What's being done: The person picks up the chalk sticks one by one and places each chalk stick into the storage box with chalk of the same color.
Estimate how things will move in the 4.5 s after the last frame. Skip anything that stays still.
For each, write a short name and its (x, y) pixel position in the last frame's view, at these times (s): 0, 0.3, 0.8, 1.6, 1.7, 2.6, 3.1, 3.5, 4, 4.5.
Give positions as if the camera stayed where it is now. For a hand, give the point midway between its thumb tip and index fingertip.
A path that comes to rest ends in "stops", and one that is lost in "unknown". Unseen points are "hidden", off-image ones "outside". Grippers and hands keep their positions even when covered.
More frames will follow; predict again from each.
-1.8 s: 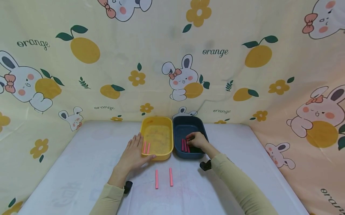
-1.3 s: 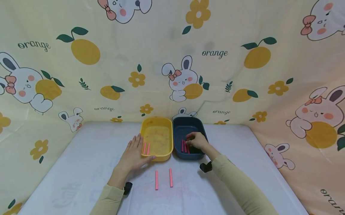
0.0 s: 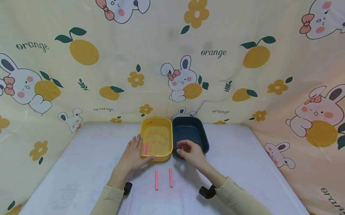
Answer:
pink chalk stick: (171, 178) (171, 178) (171, 178) (171, 178) (171, 178) (170, 178) (169, 178) (169, 173) (169, 163) (167, 153)
right hand: (181, 148) (177, 158) (172, 171) (170, 176) (170, 176) (170, 176) (169, 172) (170, 166) (170, 156) (170, 146)

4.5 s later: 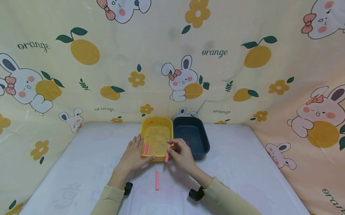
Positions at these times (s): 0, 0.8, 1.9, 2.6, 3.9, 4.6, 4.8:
pink chalk stick: (168, 153) (158, 147) (152, 147) (152, 148) stops
right hand: (171, 146) (161, 141) (154, 140) (155, 142) (154, 142) (155, 145) (153, 146)

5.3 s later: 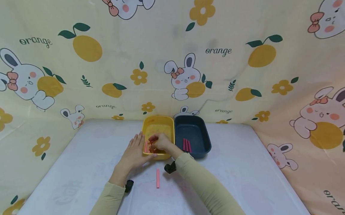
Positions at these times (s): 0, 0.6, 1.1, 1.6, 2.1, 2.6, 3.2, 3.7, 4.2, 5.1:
pink chalk stick: (158, 178) (158, 178) (158, 178) (158, 178) (158, 178) (159, 179) (158, 178) (158, 178) (160, 178) (166, 156)
right hand: (153, 143) (153, 142) (155, 140) (160, 153) (161, 169) (159, 176) (159, 176) (159, 176) (162, 173) (169, 150)

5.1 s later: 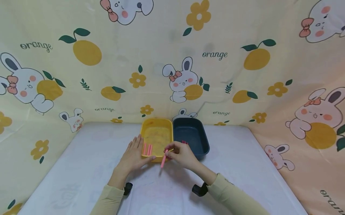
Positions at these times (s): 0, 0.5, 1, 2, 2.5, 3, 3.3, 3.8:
pink chalk stick: (164, 158) (163, 148) (159, 146) (156, 149) stops
right hand: (168, 152) (168, 141) (163, 140) (160, 146) (160, 145) stops

